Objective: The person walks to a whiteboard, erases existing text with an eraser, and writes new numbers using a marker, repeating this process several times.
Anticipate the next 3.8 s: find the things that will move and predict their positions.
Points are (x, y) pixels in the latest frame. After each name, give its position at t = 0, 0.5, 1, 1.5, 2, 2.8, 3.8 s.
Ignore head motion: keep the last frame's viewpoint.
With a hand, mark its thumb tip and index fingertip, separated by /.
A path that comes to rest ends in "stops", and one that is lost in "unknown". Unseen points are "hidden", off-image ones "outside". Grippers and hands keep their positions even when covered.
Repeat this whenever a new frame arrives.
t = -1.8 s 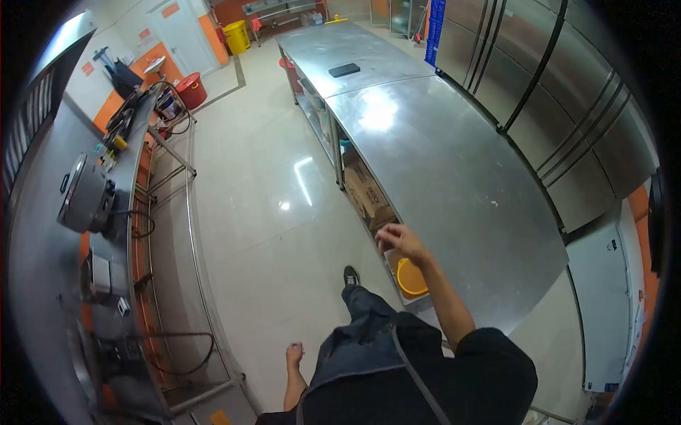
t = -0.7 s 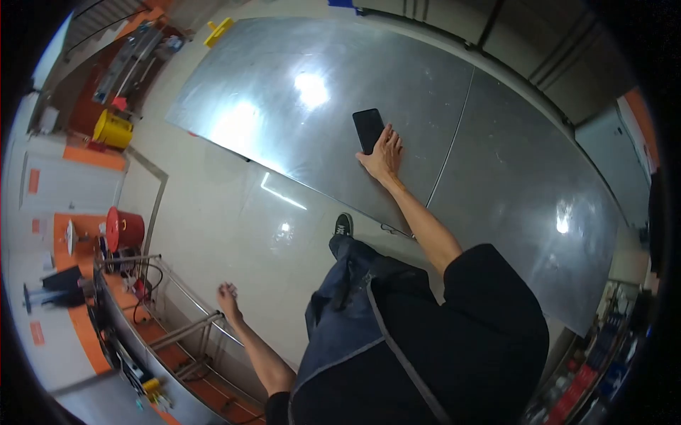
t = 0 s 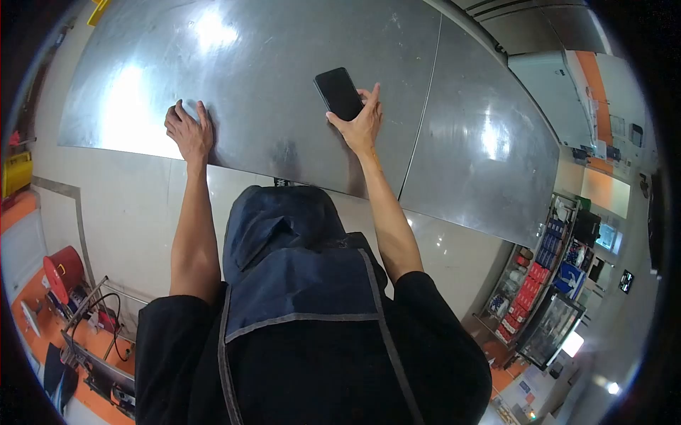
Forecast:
left hand: (201, 101)/(181, 99) (202, 101)/(183, 98) (202, 101)/(186, 99) (204, 101)/(189, 101) (203, 111)/(186, 106) (407, 234)/(398, 226) (532, 234)/(530, 225)
right hand: (330, 112)/(378, 81) (331, 111)/(379, 80) (332, 111)/(379, 82) (331, 113)/(378, 84) (389, 264)/(406, 257) (386, 316)/(382, 319) (495, 295)/(492, 297)

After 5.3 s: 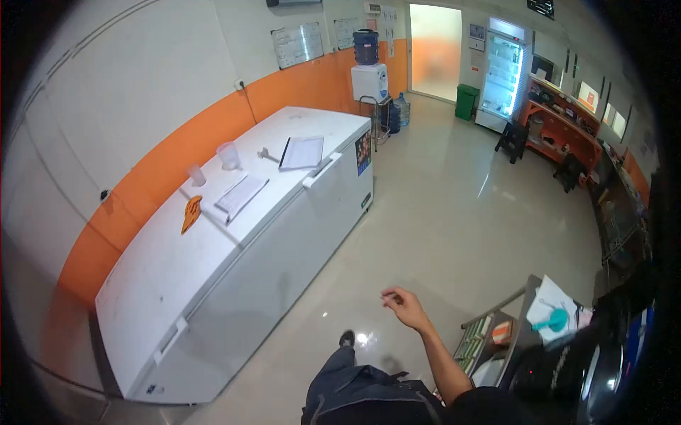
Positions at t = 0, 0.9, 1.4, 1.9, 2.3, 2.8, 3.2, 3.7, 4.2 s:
blue whiteboard eraser: hidden (365, 31) (365, 31) (365, 31) (366, 30) (363, 31) (357, 43) (326, 65) (310, 72)
white marker: hidden hidden (364, 32) (364, 32) (366, 32) (358, 40) (350, 48) (317, 62) (304, 96)
black marker cap: hidden hidden hidden hidden hidden hidden (344, 45) (316, 61) (297, 93)
left hand: (311, 409)/(311, 414) (391, 133)/(393, 136) (381, 61)/(381, 62) (366, 28)/(367, 26) (365, 32)/(366, 30) (361, 32)/(359, 30) (348, 45)/(350, 45) (323, 59)/(321, 63) (301, 91)/(303, 96)
right hand: (389, 289)/(388, 286) (422, 119)/(422, 115) (404, 70)/(403, 66) (381, 32)/(382, 28) (368, 31)/(368, 27) (366, 31)/(366, 27) (363, 45)/(361, 37) (330, 62)/(324, 67) (313, 69)/(308, 72)

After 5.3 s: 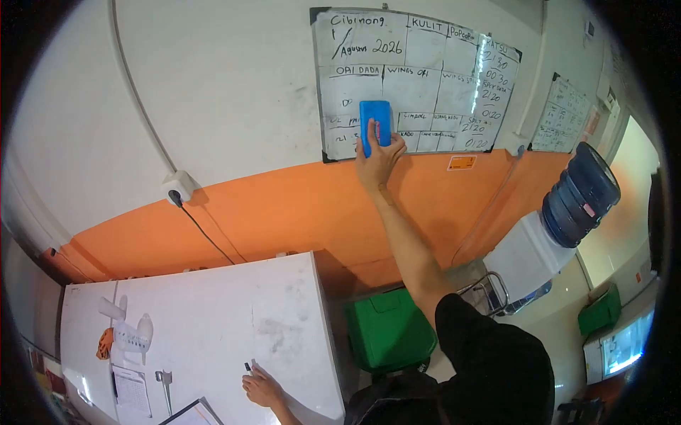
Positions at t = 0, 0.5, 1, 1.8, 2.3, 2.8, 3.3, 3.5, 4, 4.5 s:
blue whiteboard eraser: (376, 126) (387, 163) (340, 158) (365, 154) (275, 341) (281, 348) stops
white marker: (253, 373) (252, 372) (252, 372) (253, 373) (244, 379) (311, 321) (373, 312) (411, 223) (363, 101) (357, 104)
black marker cap: (248, 367) (248, 366) (248, 366) (249, 366) (237, 373) (290, 310) (204, 325) (203, 345) (201, 339) (203, 339)
left hand: (253, 366)/(254, 378) (254, 366)/(254, 377) (255, 366)/(254, 377) (255, 367)/(255, 378) (244, 370)/(246, 374) (288, 317)/(289, 301) (201, 324)/(203, 322) (203, 336)/(201, 337) stops
right hand: (355, 141)/(363, 117) (362, 169)/(384, 150) (334, 172)/(340, 148) (355, 167)/(367, 144) (285, 353)/(274, 333) (315, 332)/(304, 312) (373, 317)/(356, 307) (404, 219)/(383, 200) (340, 91)/(341, 87) (334, 89)/(339, 87)

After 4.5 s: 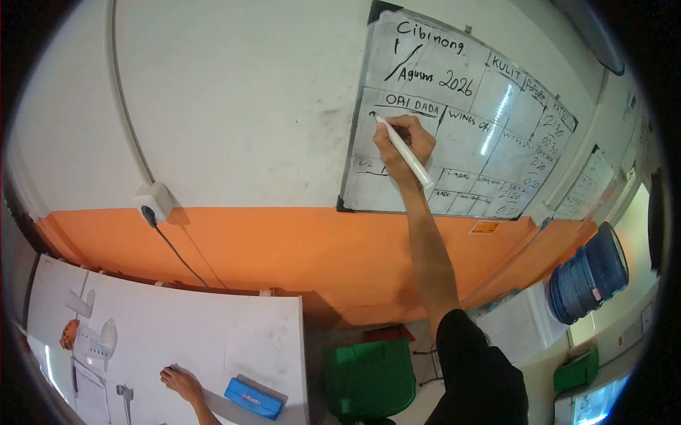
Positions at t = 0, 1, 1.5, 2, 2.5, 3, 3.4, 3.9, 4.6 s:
white marker: (404, 152) (419, 156) (425, 158) (417, 161) (434, 158) (433, 178) (429, 181) (425, 183) (442, 190)
right hand: (378, 123)/(386, 123) (392, 124)/(400, 125) (403, 125)/(410, 126) (397, 129)/(407, 131) (417, 127)/(422, 131) (415, 154)/(420, 149) (410, 157)/(417, 155) (408, 157)/(415, 156) (427, 162)/(431, 161)

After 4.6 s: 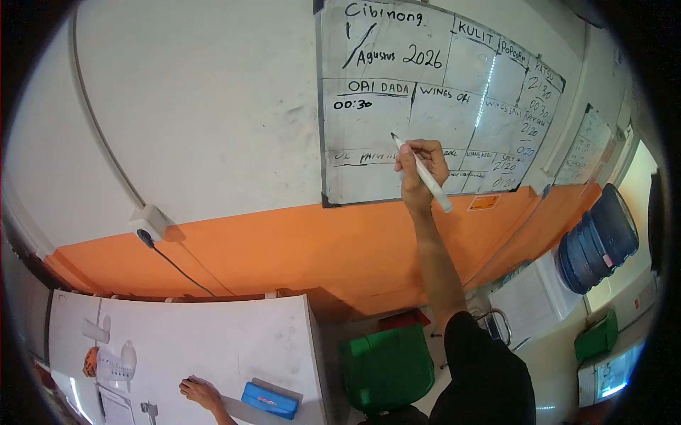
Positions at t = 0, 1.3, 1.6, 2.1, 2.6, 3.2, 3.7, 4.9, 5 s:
white marker: (422, 172) (412, 169) (416, 170) (422, 170) (423, 173) (437, 192) (357, 212) (366, 211) (364, 211)
right hand: (402, 145)/(407, 143) (388, 141)/(396, 142) (392, 141)/(401, 143) (403, 141)/(410, 143) (400, 144)/(408, 147) (413, 165)/(417, 169) (337, 192)/(344, 189) (346, 190)/(353, 186) (344, 190)/(351, 185)

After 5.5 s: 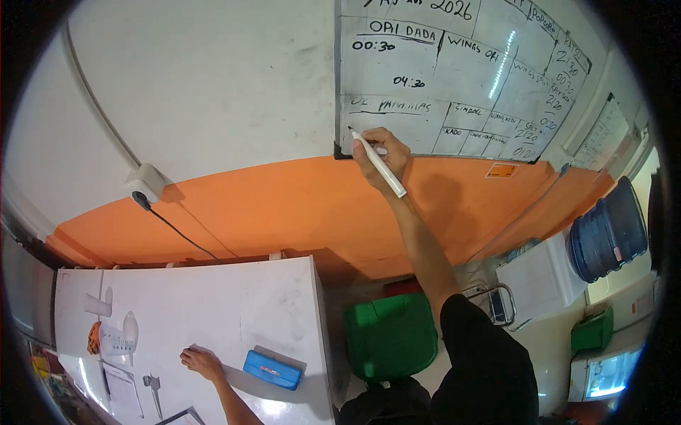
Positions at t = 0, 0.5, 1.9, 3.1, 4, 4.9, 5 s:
white marker: (378, 161) (378, 162) (389, 164) (389, 162) (402, 165) stops
right hand: (357, 137)/(365, 135) (357, 138)/(366, 136) (367, 139)/(375, 136) (369, 135)/(378, 134) (381, 134)/(388, 134) (385, 135)/(393, 136) (387, 135)/(394, 137)

